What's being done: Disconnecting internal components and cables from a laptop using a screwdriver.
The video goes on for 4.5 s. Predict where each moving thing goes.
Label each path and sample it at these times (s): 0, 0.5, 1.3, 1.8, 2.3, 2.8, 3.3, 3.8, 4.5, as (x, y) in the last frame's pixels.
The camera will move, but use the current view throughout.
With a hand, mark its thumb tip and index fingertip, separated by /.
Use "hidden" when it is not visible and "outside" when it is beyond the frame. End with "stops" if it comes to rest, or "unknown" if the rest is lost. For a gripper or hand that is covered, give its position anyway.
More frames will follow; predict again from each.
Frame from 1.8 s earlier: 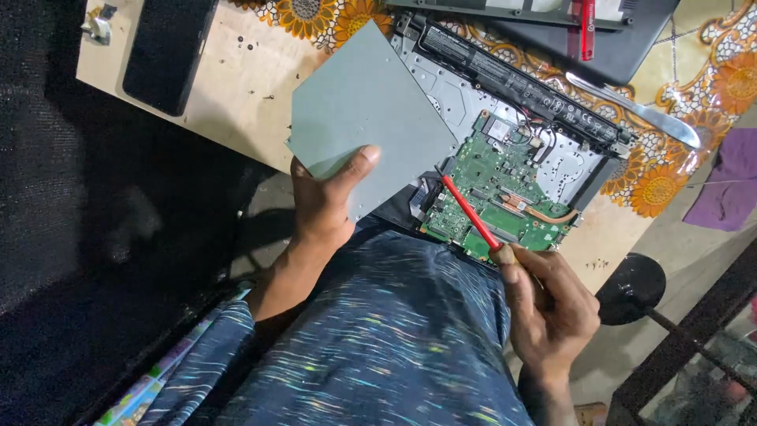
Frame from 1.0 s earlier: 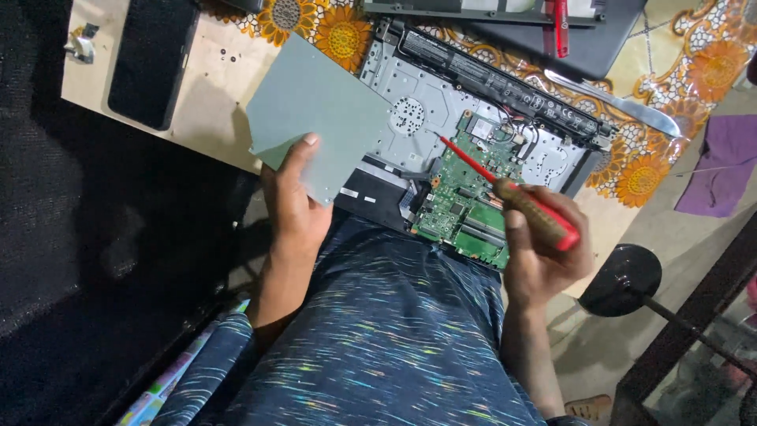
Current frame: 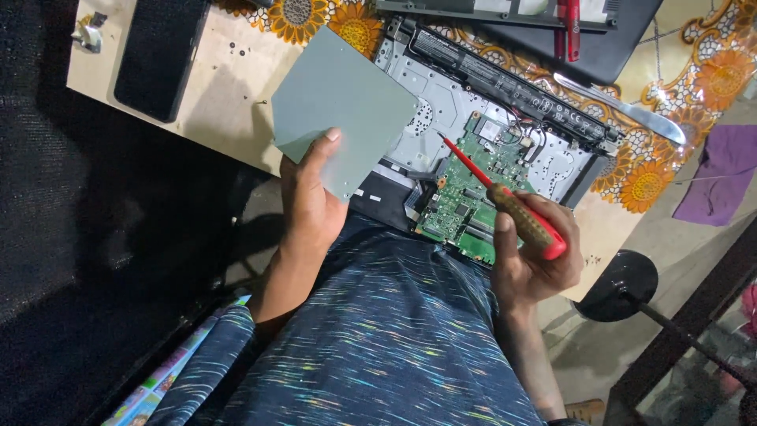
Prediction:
gray laptop optical drive: (341, 111) (379, 121) (395, 125) (398, 132) (399, 136) (400, 138) (400, 133) (389, 125) (354, 96)
red screwdriver with tan grip: (499, 194) (546, 232) (546, 234) (551, 254) (543, 258) (538, 251) (536, 240) (539, 231) (552, 225)
left hand: (334, 119)/(313, 113) (349, 133)/(400, 129) (358, 141)/(425, 149) (352, 152)/(421, 161) (354, 163)/(422, 173) (356, 162)/(420, 172) (356, 150)/(417, 165) (353, 140)/(405, 151) (349, 138)/(345, 109)
right hand: (503, 215)/(531, 204) (593, 255)/(596, 238) (592, 259)/(595, 235) (608, 281)/(606, 258) (601, 284)/(599, 261) (589, 273)/(585, 249) (590, 257)/(581, 237) (588, 248)/(583, 230) (598, 244)/(591, 227)

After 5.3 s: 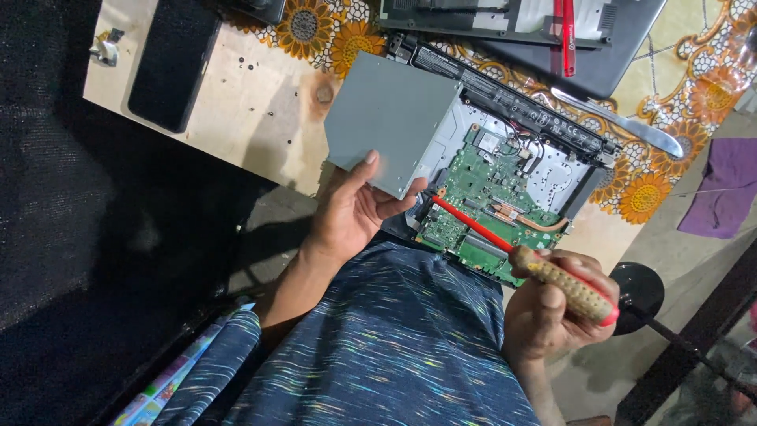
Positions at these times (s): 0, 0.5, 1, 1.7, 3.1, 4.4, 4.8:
gray laptop optical drive: (390, 123) (396, 124) (404, 126) (384, 121) (415, 142) (396, 132) (393, 132)
red screwdriver with tan grip: (518, 256) (507, 263) (519, 267) (512, 260) (568, 260) (492, 298) (477, 302)
left hand: (371, 159)/(394, 142) (373, 159)/(407, 152) (372, 163)/(381, 166) (379, 162)/(374, 125) (400, 190)/(399, 153) (385, 174)/(398, 189) (384, 172)/(392, 189)
right hand: (553, 294)/(572, 272) (531, 308)/(560, 280) (547, 314)/(579, 289) (536, 304)/(565, 278) (601, 293)/(613, 282) (492, 344)/(555, 351) (466, 346)/(513, 345)

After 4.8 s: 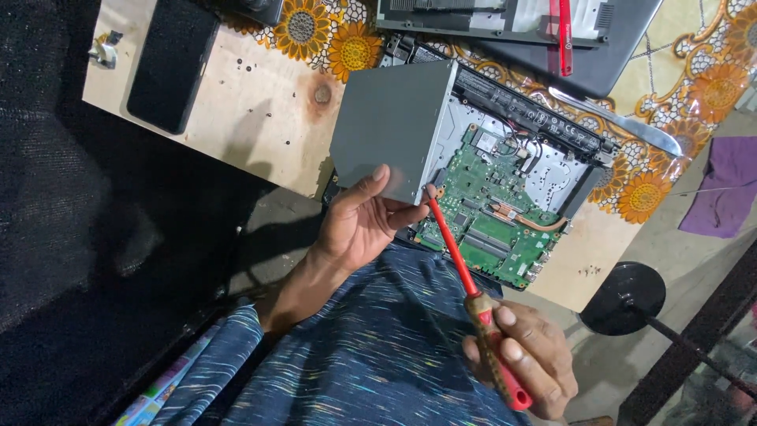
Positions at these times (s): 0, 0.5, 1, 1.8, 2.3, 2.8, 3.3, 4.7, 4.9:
gray laptop optical drive: (390, 131) (387, 128) (392, 125) (366, 131) (384, 133) (400, 142) (404, 144) (394, 138) (388, 138)
red screwdriver with tan grip: (475, 301) (465, 298) (449, 294) (499, 294) (545, 287) (531, 293) (526, 290) (529, 277) (522, 267)
left hand: (382, 172)/(390, 189) (380, 170)/(392, 180) (382, 167)/(391, 182) (373, 177)/(392, 163) (385, 180)/(419, 158) (388, 186)/(429, 171) (389, 186)/(432, 174) (389, 190)/(420, 166) (386, 192)/(387, 149)
right hand: (465, 345)/(512, 343) (450, 330)/(483, 338) (438, 321)/(453, 326) (487, 331)/(537, 328) (569, 337)/(607, 319) (558, 340)/(594, 318) (553, 333)/(585, 308) (573, 319)/(608, 303) (558, 288)/(581, 279)

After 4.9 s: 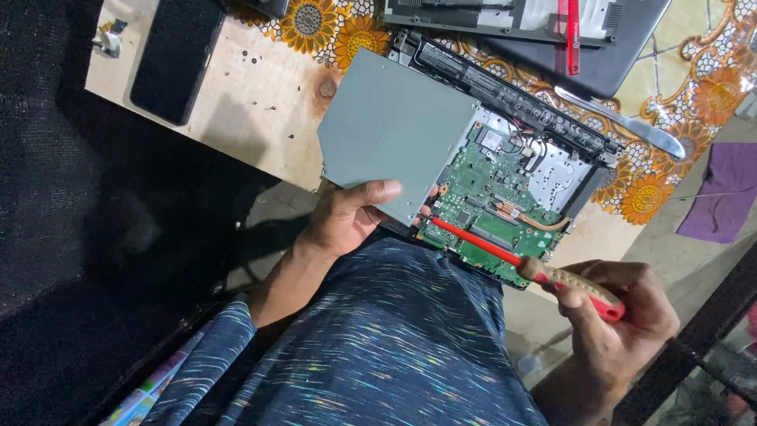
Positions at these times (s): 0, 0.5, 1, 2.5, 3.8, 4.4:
red screwdriver with tan grip: (528, 266) (517, 259) (512, 263) (517, 274) (520, 280) (491, 287)
left hand: (392, 189)/(394, 146) (390, 184)/(385, 182) (393, 189)/(372, 182) (399, 199)/(388, 190) (393, 208)/(402, 191) (388, 190)/(399, 172)
right hand: (563, 288)/(586, 280) (543, 294)/(566, 240) (559, 277)/(549, 238) (566, 276)/(543, 260) (520, 301)/(540, 282) (485, 303)/(502, 290)

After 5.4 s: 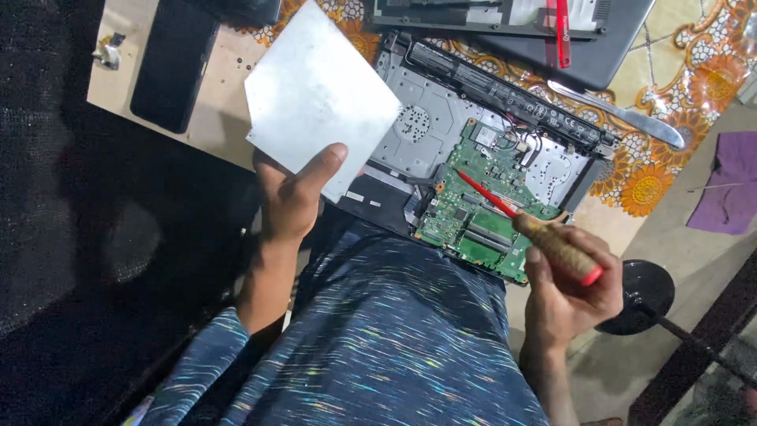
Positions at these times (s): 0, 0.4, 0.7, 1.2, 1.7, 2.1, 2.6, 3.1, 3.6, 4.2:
gray laptop optical drive: (322, 101) (309, 75) (323, 101) (300, 218) (366, 239) (367, 242) (360, 238) (356, 237) (355, 238) (361, 242)
red screwdriver with tan grip: (524, 222) (486, 182) (488, 181) (505, 191) (538, 222) (530, 221) (529, 224) (530, 228) (531, 231) (531, 239)
left hand: (340, 152)/(304, 96) (301, 126)/(275, 104) (268, 119)/(273, 102) (264, 119)/(325, 156) (422, 171)/(443, 170) (425, 169)/(435, 181) (413, 174)/(430, 178) (407, 171)/(427, 174) (420, 174)/(432, 174) (423, 175)/(433, 175)
right hand: (537, 249)/(572, 242) (495, 209)/(529, 192) (496, 205)/(527, 190) (522, 223)/(552, 205) (581, 257)/(595, 232) (573, 255)/(591, 234) (575, 258)/(593, 238) (572, 268)/(593, 245) (571, 274)/(599, 249) (565, 289)/(598, 268)

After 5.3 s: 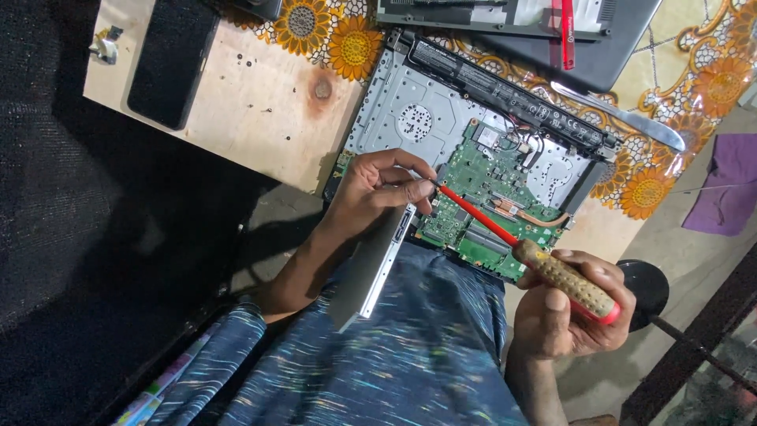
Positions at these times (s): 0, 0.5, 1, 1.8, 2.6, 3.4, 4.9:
gray laptop optical drive: (373, 266) (382, 270) (386, 271) (382, 269) (363, 253) (350, 246) (362, 254)
red screwdriver with tan grip: (524, 250) (518, 248) (518, 250) (522, 252) (518, 258) (509, 252) (514, 251)
left hand: (430, 189)/(435, 178) (430, 188)/(431, 178) (432, 187)/(432, 179) (430, 180)/(439, 169) (419, 178)/(433, 181) (411, 174)/(425, 181) (425, 179)/(427, 184)
right hand: (562, 296)/(592, 274) (546, 294)/(582, 275) (550, 294)/(582, 273) (552, 296)/(589, 281) (547, 301)/(584, 287) (534, 300)/(572, 282) (540, 294)/(575, 273)

